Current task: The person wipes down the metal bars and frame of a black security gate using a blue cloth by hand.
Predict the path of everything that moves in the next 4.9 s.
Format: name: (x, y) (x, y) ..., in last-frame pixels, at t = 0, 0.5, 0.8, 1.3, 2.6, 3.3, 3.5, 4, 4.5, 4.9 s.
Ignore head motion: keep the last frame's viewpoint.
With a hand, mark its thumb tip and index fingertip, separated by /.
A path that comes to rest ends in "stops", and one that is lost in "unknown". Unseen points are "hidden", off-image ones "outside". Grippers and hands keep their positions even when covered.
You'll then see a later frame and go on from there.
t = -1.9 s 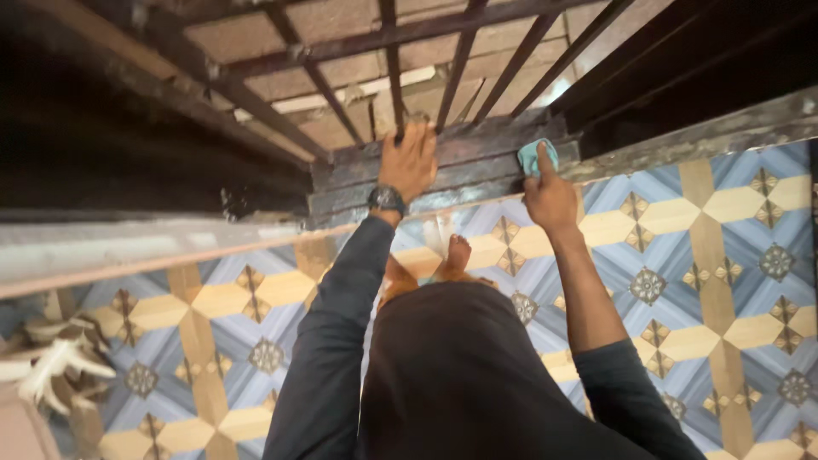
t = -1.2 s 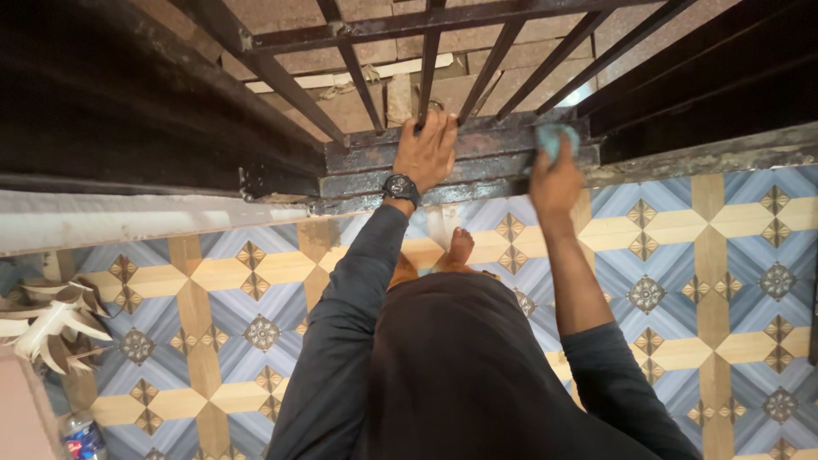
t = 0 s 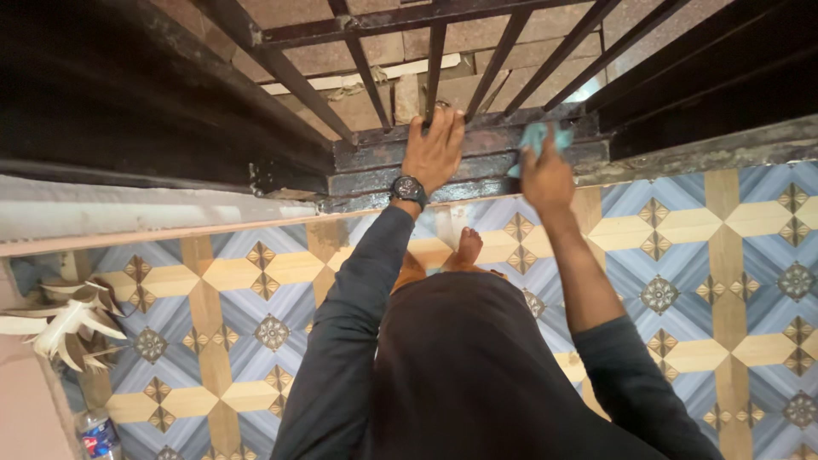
blue cloth: (541, 141) (541, 146) (551, 132) (553, 138) (527, 154) (561, 161) (485, 183) (519, 191) (581, 191) (462, 204)
left hand: (455, 143)/(457, 111) (456, 143)/(459, 110) (456, 143)/(459, 109) (457, 143)/(459, 110) (453, 145)/(456, 107) (461, 151)/(452, 105) (460, 151)/(450, 106) (458, 154)/(449, 108) (460, 158)/(451, 112) (462, 160)/(456, 109)
right hand: (524, 147)/(550, 118) (524, 155)/(549, 124) (519, 134)/(553, 116) (521, 121)/(558, 98) (507, 168)/(544, 138) (547, 175)/(580, 142) (479, 200)/(492, 153) (499, 207)/(519, 185) (581, 207)/(595, 178) (462, 231)/(458, 213)

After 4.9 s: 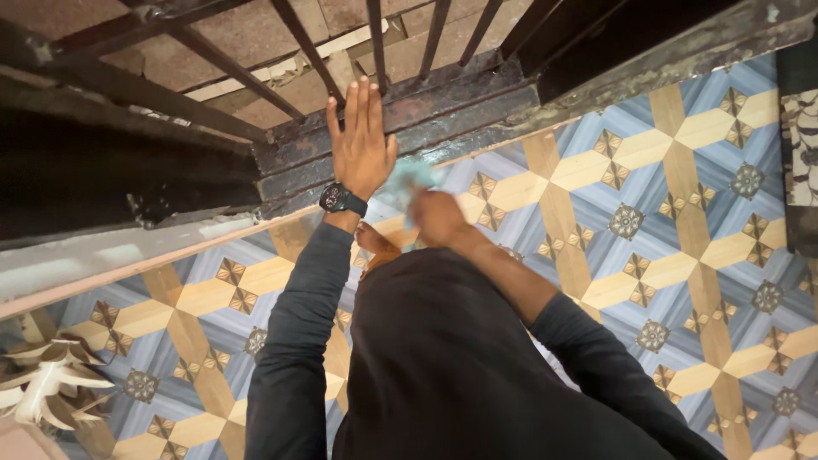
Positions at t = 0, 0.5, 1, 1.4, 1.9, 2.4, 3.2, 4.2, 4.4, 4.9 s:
blue cloth: (412, 180) (433, 164) (385, 174) (292, 235) (494, 115) (344, 131) outside (24, 159) outside outside
left hand: (394, 137)/(372, 84) (372, 209)/(356, 181) (362, 226)/(361, 210) (373, 224)/(370, 215) (332, 224)/(334, 214) (352, 215)/(352, 210) (334, 207)/(329, 195) (339, 206)/(337, 200) stops
right hand: (418, 207)/(410, 190) (416, 193)/(439, 155) (383, 198)/(386, 172) (319, 225)/(336, 219) (463, 142)/(488, 114) (350, 163)/(337, 141) outside (68, 193)/(26, 186) outside outside

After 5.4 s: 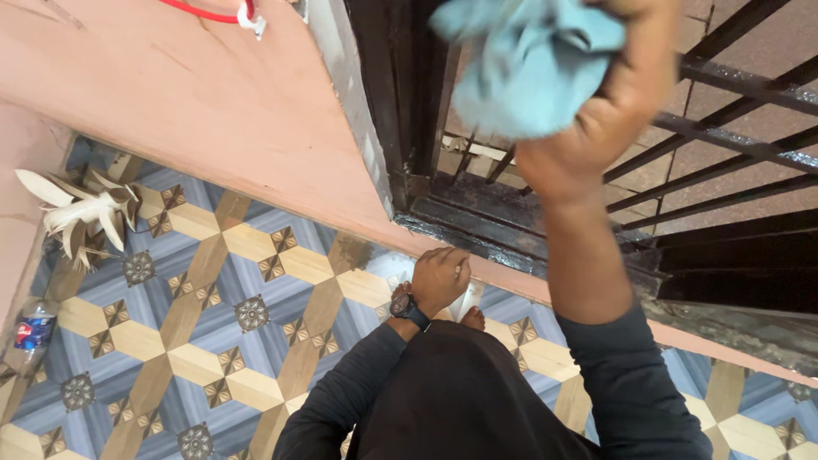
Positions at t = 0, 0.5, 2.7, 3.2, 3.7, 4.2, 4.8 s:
blue cloth: (530, 66) (416, 36) outside (395, 135) (356, 145) (428, 181) (450, 180)
left hand: (466, 260)/(467, 256) (466, 261)/(467, 256) (484, 266)/(480, 266) (483, 250)/(482, 241) (488, 237)/(495, 217) (498, 210)/(508, 183) (494, 209)/(496, 183)
right hand: (504, 46)/(553, 7) (414, 63)/outside outside (397, 154)/(387, 99) (370, 132)/(365, 90) (431, 190)/(438, 167) (462, 187)/(447, 163)

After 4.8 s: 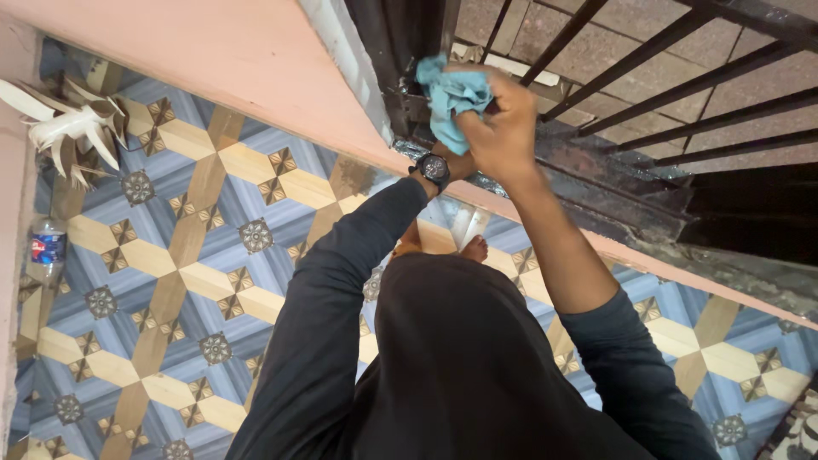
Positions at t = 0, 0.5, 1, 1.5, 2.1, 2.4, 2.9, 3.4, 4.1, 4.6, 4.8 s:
blue cloth: (452, 98) (450, 92) (442, 93) (454, 101) (430, 85) (452, 85) (437, 91) (421, 91) (439, 107) (435, 109) (436, 120)
left hand: (501, 142)/(505, 113) (493, 128)/(495, 99) (493, 132)/(499, 104) (491, 129)/(498, 102) (480, 132)/(491, 105) (485, 135)/(498, 110) (478, 134)/(494, 110) (482, 140)/(502, 119) (491, 149)/(505, 111) (469, 125)/(501, 94) (427, 89)/(487, 89)
right hand: (466, 107)/(449, 77) (453, 104)/(439, 90) (448, 94)/(438, 91) (461, 106)/(446, 97) (450, 90)/(447, 75) (456, 84)/(445, 73) (439, 106)/(429, 73) (429, 105)/(440, 77) (449, 116)/(425, 90) (442, 138)/(426, 89) (445, 147)/(427, 94)

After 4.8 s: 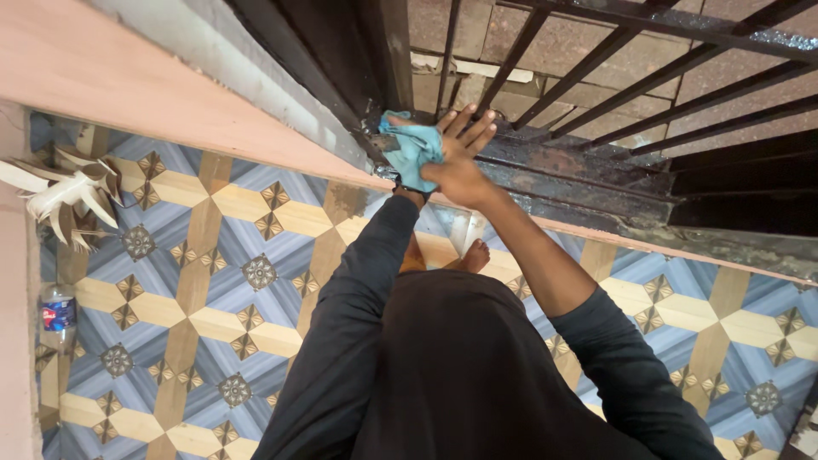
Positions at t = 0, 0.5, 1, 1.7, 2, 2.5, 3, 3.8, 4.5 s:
blue cloth: (412, 149) (482, 147) (405, 129) (452, 118) (652, 144) (644, 130) (625, 136) (636, 112) (654, 110)
left hand: (398, 119)/(457, 111) (480, 163)/(490, 127) (497, 163)/(501, 132) (510, 162)/(514, 139) (551, 158)/(549, 141) (621, 89)/(594, 40) (610, 80)/(585, 43) (611, 67)/(588, 26) (607, 66)/(602, 20)
right hand: (425, 174)/(398, 126) (473, 155)/(474, 142) (417, 159)/(417, 131) (450, 149)/(451, 116) (626, 150)/(659, 125) (626, 147)/(666, 116) (620, 133)/(629, 118) (611, 116)/(631, 102) (628, 112)/(646, 92)

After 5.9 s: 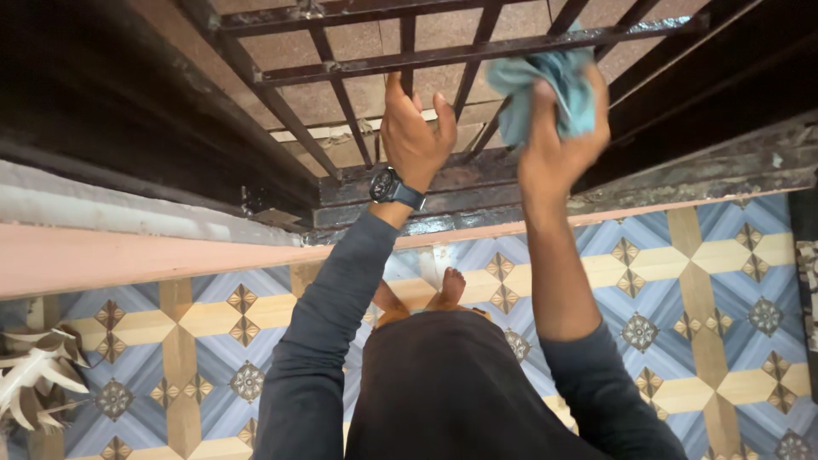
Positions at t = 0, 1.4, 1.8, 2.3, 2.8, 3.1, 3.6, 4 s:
blue cloth: (542, 92) (494, 151) (591, 79) (631, 116) outside outside outside outside
left hand: (439, 98)/(394, 65) (437, 102)/(394, 73) (436, 102)/(391, 73) (517, 129)/(481, 96) (776, 14)/outside outside outside (687, 3)/outside
right hand: (536, 92)/(557, 71) (504, 154)/(516, 144) (562, 81)/(580, 76) (623, 127)/(647, 105) (790, 65)/outside outside (749, 35)/outside (801, 0)/outside

